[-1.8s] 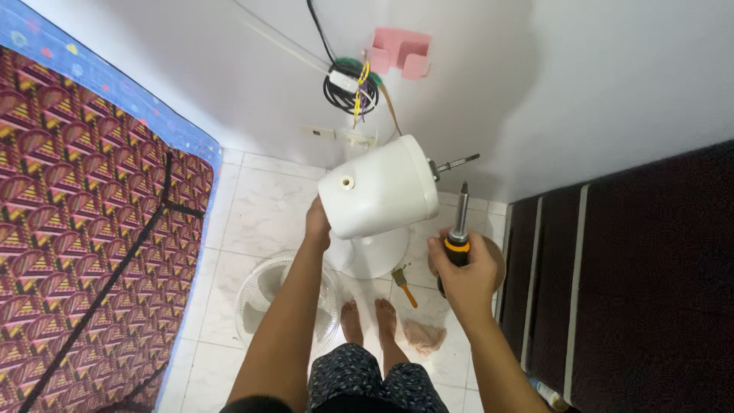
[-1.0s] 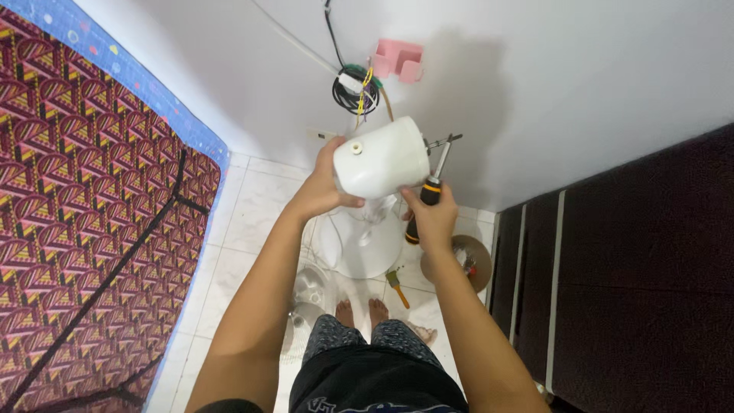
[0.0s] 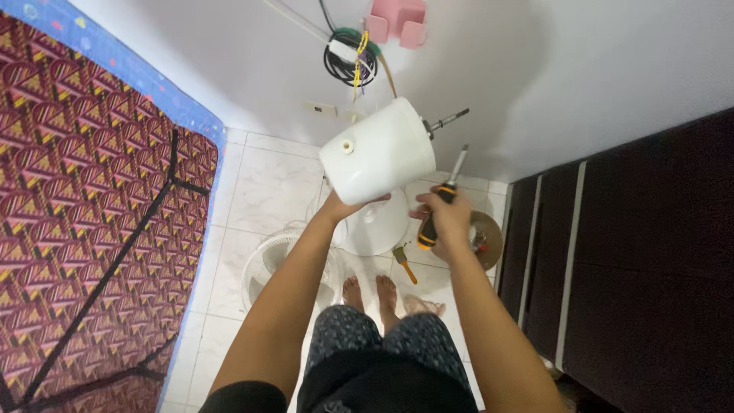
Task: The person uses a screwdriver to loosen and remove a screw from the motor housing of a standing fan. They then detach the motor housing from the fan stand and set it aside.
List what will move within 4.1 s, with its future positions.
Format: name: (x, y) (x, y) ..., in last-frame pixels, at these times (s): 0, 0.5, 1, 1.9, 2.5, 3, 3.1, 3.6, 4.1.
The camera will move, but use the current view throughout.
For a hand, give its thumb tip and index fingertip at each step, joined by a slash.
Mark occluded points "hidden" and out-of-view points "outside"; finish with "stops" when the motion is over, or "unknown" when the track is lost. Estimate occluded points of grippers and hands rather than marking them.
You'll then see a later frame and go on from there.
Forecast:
black and orange screwdriver: (443, 201) (390, 211) (389, 202) (390, 189) (410, 250) (395, 233) (394, 231) (389, 225) (386, 223)
white standing fan with motor housing: (377, 151) (366, 158) (350, 161) (341, 168) (341, 127) (364, 113) (362, 115) (351, 124) (352, 125)
left hand: (386, 205)/(368, 162) (384, 176)/(362, 142) (375, 178)/(354, 148) (372, 176)/(354, 150) (310, 172)/(297, 156) (398, 137)/(332, 85) (393, 135)/(326, 87) (373, 143)/(317, 97) (373, 146)/(317, 99)
right hand: (422, 199)/(433, 191) (394, 186)/(391, 184) (392, 165)/(382, 171) (375, 166)/(378, 167) (408, 247)/(407, 233) (400, 243)/(398, 225) (399, 240)/(398, 225) (394, 231)/(387, 217) (392, 228)/(385, 214)

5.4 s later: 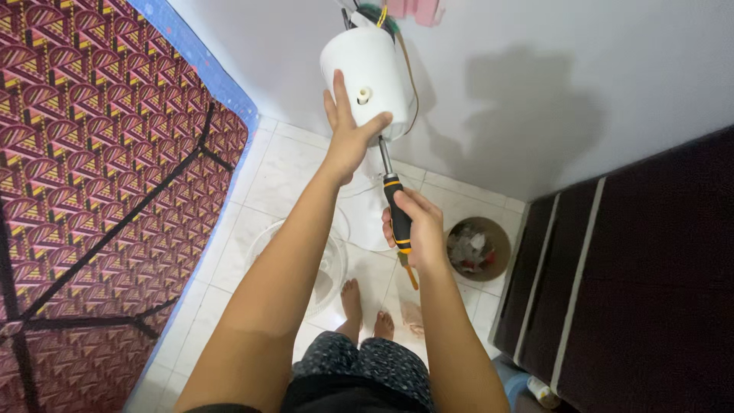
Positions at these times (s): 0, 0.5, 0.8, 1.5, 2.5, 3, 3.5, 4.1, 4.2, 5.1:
white standing fan with motor housing: (366, 84) (336, 83) stops
left hand: (388, 117)/(331, 70) (391, 122)/(335, 76) (375, 139)/(316, 123) (393, 165)/(392, 169) (390, 168)/(394, 171) (389, 163)/(394, 171) (393, 164)/(395, 169) (396, 164)/(401, 164) (398, 164)/(397, 165) (399, 168)/(406, 168)
right hand: (399, 193)/(390, 189) (388, 199)/(395, 185) (389, 202)/(403, 179) (413, 214)/(389, 214) (410, 213)/(399, 216) (412, 215)/(397, 213) (412, 214)/(398, 207) (422, 214)/(406, 209) (420, 216)/(414, 209) (424, 220)/(403, 216)

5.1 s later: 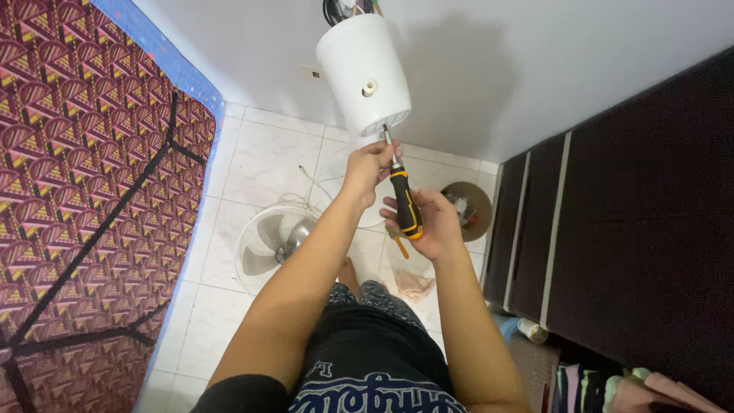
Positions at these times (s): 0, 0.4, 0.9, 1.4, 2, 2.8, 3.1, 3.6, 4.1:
left hand: (391, 146)/(397, 144) (398, 143)/(396, 147) (386, 145)/(392, 145) (385, 144)/(383, 145) (377, 142)/(386, 140) (374, 142)/(381, 140) (375, 138)/(380, 142) (373, 139)/(379, 139) (380, 139)/(376, 145)
right hand: (424, 195)/(402, 193) (421, 191)/(413, 184) (414, 189)/(396, 184) (410, 194)/(404, 178) (417, 191)/(390, 191) (418, 189)/(388, 190) (411, 194)/(398, 193) (418, 189)/(400, 182) (406, 198)/(404, 181)

